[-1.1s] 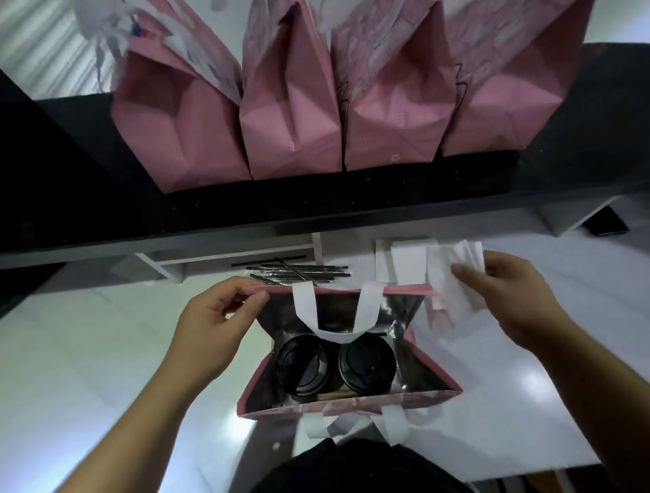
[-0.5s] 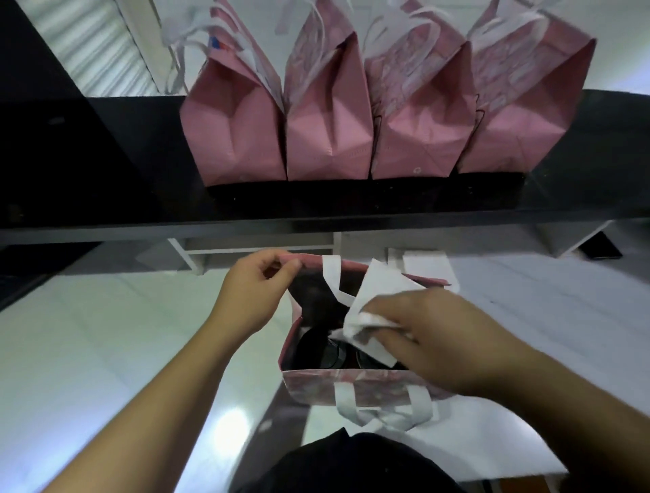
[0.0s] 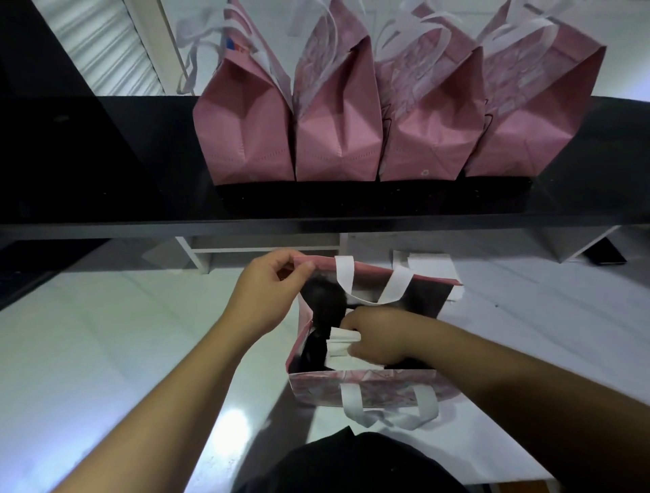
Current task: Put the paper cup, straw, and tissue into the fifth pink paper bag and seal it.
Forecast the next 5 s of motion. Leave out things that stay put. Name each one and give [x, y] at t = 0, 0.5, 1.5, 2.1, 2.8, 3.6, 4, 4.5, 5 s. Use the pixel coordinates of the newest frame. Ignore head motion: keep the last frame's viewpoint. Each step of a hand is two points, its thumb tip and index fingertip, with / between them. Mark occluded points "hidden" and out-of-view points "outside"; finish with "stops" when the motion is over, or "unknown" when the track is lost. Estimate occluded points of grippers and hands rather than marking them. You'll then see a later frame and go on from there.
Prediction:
pink patterned bag with white handles: [368, 351] [370, 349] [385, 355] [381, 360] [379, 358] [380, 365] [383, 371] [382, 361] [381, 360]
white tissue: [347, 349] [352, 349] [376, 346] hidden hidden hidden hidden hidden hidden
left hand: [307, 259]/[315, 261] [307, 259]/[315, 266] [299, 327]/[289, 299] [308, 355]/[326, 329] [307, 333]/[316, 321] [332, 343]/[342, 330] [353, 344]/[357, 341] [326, 347]/[337, 340] [300, 324]/[317, 317]
right hand: [357, 345]/[353, 341] [362, 338]/[353, 337] [458, 396]/[446, 330] [435, 348]/[427, 329] [439, 334]/[439, 319] [421, 341]/[416, 330] [401, 337]/[401, 340] [430, 334]/[425, 328] [450, 335]/[440, 326]

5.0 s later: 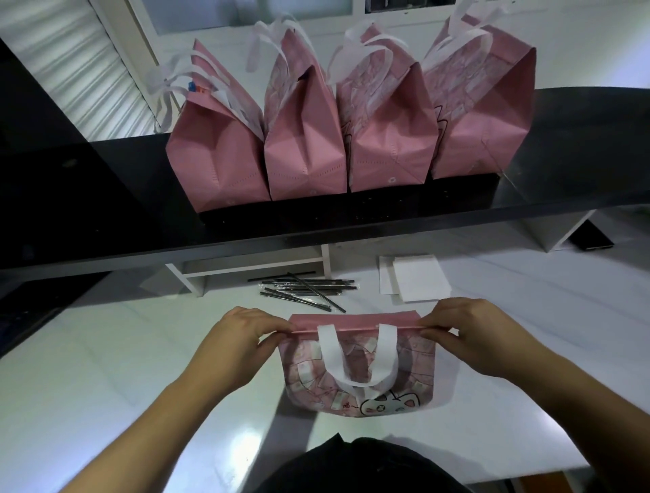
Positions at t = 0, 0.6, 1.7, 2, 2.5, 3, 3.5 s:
pink patterned bag with white handles: [357, 364] [357, 365] [526, 346] outside outside [628, 81] [595, 81]
left hand: [281, 336]/[295, 328] [292, 327]/[302, 314] [467, 355]/[463, 324] outside/[617, 276] outside [614, 132]/[580, 99] [587, 136]/[558, 94]
right hand: [423, 333]/[414, 325] [397, 353]/[383, 307] [577, 310]/[578, 324] outside outside outside [600, 35]/[613, 39]

